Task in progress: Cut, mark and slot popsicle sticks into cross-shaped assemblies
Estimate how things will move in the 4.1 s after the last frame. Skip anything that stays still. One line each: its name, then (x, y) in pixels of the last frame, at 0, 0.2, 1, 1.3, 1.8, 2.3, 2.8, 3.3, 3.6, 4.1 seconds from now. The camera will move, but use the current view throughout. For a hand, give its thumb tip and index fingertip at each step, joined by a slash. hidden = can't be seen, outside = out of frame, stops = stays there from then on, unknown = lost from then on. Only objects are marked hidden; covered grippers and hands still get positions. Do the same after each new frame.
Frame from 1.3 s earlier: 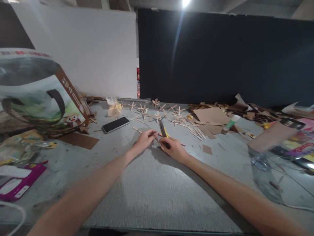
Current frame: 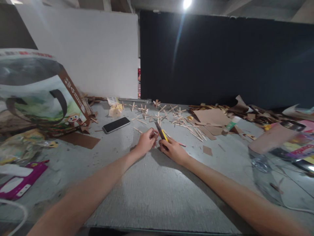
wooden popsicle stick: (156, 140) (156, 140) (155, 139) (155, 139) (157, 138) (152, 126) stops
left hand: (160, 134)/(158, 135) (160, 134)/(157, 135) (159, 132)/(156, 133) (161, 133)/(157, 134) (161, 138)/(162, 140) (154, 130)/(154, 131) (155, 131)/(154, 134) (156, 129)/(154, 135) (155, 127)/(153, 134) (154, 127)/(153, 134)
right hand: (160, 146)/(158, 147) (161, 146)/(158, 147) (159, 143)/(159, 144) (161, 142)/(160, 145) (163, 140)/(160, 140) (166, 137)/(166, 124) (162, 137)/(160, 135) (163, 136)/(161, 130) stops

